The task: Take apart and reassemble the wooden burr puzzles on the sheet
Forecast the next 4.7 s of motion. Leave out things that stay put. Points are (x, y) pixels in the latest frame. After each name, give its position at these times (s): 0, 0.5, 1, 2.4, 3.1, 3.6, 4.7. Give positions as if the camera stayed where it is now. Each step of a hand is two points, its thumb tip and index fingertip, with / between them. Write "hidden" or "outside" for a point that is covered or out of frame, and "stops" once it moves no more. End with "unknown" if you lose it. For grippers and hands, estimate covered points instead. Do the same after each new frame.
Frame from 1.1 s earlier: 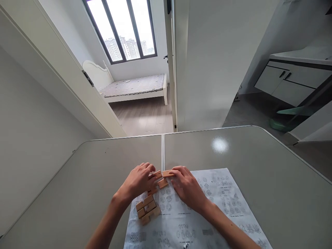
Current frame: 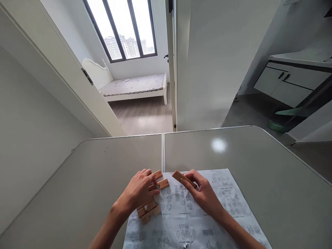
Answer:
reddish flat slotted wooden piece: (182, 178) (192, 178) (195, 173) (193, 174) (195, 178) (198, 184) (189, 183)
reddish flat notched wooden piece: (161, 185) (176, 179) (190, 185) (189, 185) (189, 187) (189, 187) (185, 188)
left hand: (157, 190)/(155, 188) (177, 181)/(171, 189) (192, 186)/(188, 194) (187, 187)/(188, 195) (188, 187)/(191, 196) (189, 189)/(191, 198) (187, 189)/(187, 199)
right hand: (182, 178)/(183, 184) (193, 177)/(192, 183) (198, 174)/(191, 176) (198, 181)/(189, 170) (198, 184)/(190, 171) (195, 189)/(191, 173) (191, 193)/(185, 175)

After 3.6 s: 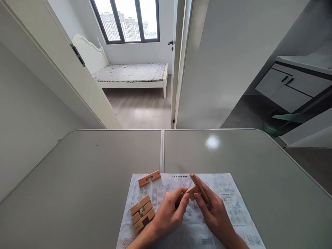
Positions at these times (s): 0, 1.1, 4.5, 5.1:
reddish flat slotted wooden piece: (200, 189) (190, 187) hidden (176, 180)
reddish flat notched wooden piece: (191, 193) (186, 194) hidden (181, 192)
reddish flat wooden piece with T-shaped notch: (149, 178) (149, 178) (159, 169) (180, 169)
left hand: (191, 195)/(192, 204) (189, 195)/(187, 205) (186, 192)/(191, 201) (177, 185)/(186, 189)
right hand: (196, 195)/(193, 177) (192, 199)/(188, 180) (152, 181)/(161, 180) (190, 155)/(191, 157)

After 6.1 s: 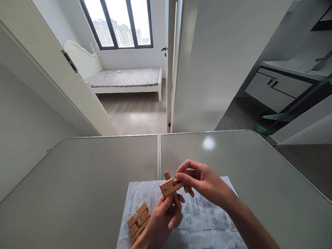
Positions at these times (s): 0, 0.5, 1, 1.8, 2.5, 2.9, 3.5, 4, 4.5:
reddish flat slotted wooden piece: (174, 194) (174, 196) (176, 192) (176, 190) (177, 190) (178, 188) (177, 188) (177, 185) (208, 176)
reddish flat notched wooden piece: (175, 185) (175, 185) (177, 188) (178, 184) (178, 187) (180, 186) (177, 191) (177, 184) (205, 177)
reddish flat wooden piece with T-shaped notch: (172, 186) (171, 190) (173, 192) (175, 185) (172, 188) (174, 187) (172, 193) (175, 187) (205, 176)
left hand: (172, 191)/(181, 203) (172, 194)/(179, 205) (176, 192)/(182, 205) (175, 191)/(179, 204) (175, 190)/(183, 192) (179, 196)/(184, 189) (177, 199)/(183, 215) (177, 192)/(184, 195) (185, 201)/(184, 182)
right hand: (176, 174)/(180, 179) (177, 178)/(180, 181) (179, 182)/(182, 184) (182, 182)/(187, 184) (180, 182)/(185, 185) (183, 182)/(186, 184) (185, 189)/(185, 189) (183, 183)/(183, 184) (209, 174)/(213, 176)

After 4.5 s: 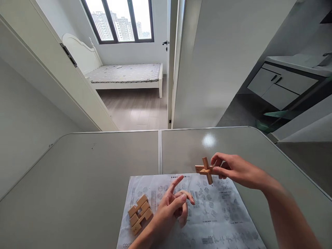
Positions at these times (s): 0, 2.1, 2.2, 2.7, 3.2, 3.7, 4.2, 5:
reddish flat notched wooden piece: (205, 172) (216, 176) stops
reddish flat wooden piece with T-shaped notch: (205, 169) (219, 175) stops
pale notched wooden block marked 3: (142, 221) (152, 204) (159, 195) (194, 217) (188, 207) (188, 192) (192, 175) (192, 172)
pale notched wooden block: (140, 213) (150, 197) (157, 188) (186, 208) (184, 194) (180, 200) (184, 198) (182, 200)
pale notched wooden block marked 2: (137, 205) (149, 191) (156, 181) (180, 199) (179, 190) (177, 185) (179, 190) (176, 192)
right hand: (209, 169)/(213, 171) (160, 209)/(150, 189) (166, 198)/(158, 180) (200, 217)/(187, 189) (191, 208)/(181, 188) (189, 187)/(190, 183) (191, 171)/(194, 175) (192, 166)/(193, 171)

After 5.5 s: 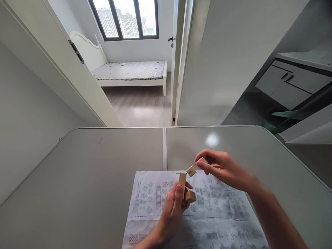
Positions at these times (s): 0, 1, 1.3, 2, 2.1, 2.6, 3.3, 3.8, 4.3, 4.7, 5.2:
pale notched wooden block marked 3: (197, 167) (184, 195) (208, 185) (198, 191) (198, 192) (189, 176) (183, 180) (182, 180) (180, 180) (181, 181) (183, 185)
pale notched wooden block: (190, 197) (178, 185) (197, 193) (194, 196) (192, 196) (190, 193) (184, 184) (183, 181) (182, 181) (181, 182) (185, 185)
pale notched wooden block marked 2: (182, 184) (172, 176) (186, 189) (199, 228) (194, 220) (193, 212) (189, 205) (189, 204) (187, 202) (188, 202) (190, 207)
left hand: (179, 183)/(192, 191) (172, 177)/(182, 188) (184, 184)/(189, 205) (194, 202)/(201, 206) (190, 197)/(198, 205) (191, 192)/(189, 199) (186, 186)/(186, 195) (186, 185)/(185, 194) (185, 185)/(184, 193) (186, 186)/(185, 193) (190, 190)/(188, 199)
right hand: (196, 162)/(196, 167) (180, 182)/(183, 190) (205, 166)/(200, 181) (193, 172)/(195, 184) (191, 175)/(194, 188) (190, 164)/(192, 173) (186, 179)/(182, 177) (186, 178)/(183, 177) (185, 180)/(187, 181) (186, 181)/(182, 174) (185, 186)/(179, 179)

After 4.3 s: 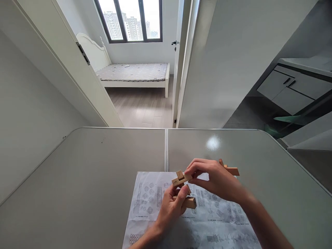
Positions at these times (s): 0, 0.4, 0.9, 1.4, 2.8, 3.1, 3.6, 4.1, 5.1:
pale notched wooden block marked 3: (182, 180) (182, 181) (185, 185) (185, 186) (185, 188) (184, 188) (185, 190) (184, 186) (183, 185)
pale notched wooden block: (183, 182) (183, 183) (186, 186) (187, 187) (186, 186) (186, 184) (187, 185) (186, 183) (187, 189)
pale notched wooden block marked 2: (188, 202) (189, 203) (191, 207) (192, 208) (192, 210) (192, 210) (194, 211) (191, 209) (190, 206)
left hand: (187, 186)/(185, 193) (188, 187)/(186, 194) (192, 190)/(189, 200) (194, 192)/(190, 202) (195, 197)/(191, 204) (195, 197)/(196, 197) (197, 200)/(198, 200) (193, 195)/(195, 197) (193, 192)/(194, 195)
right hand: (187, 180)/(189, 182) (188, 182)/(184, 175) (187, 187)/(180, 180) (186, 187)/(181, 183) (185, 190)/(183, 183) (184, 186)/(182, 184) (185, 188)/(186, 186) (185, 181)/(182, 185) (179, 181)/(179, 185)

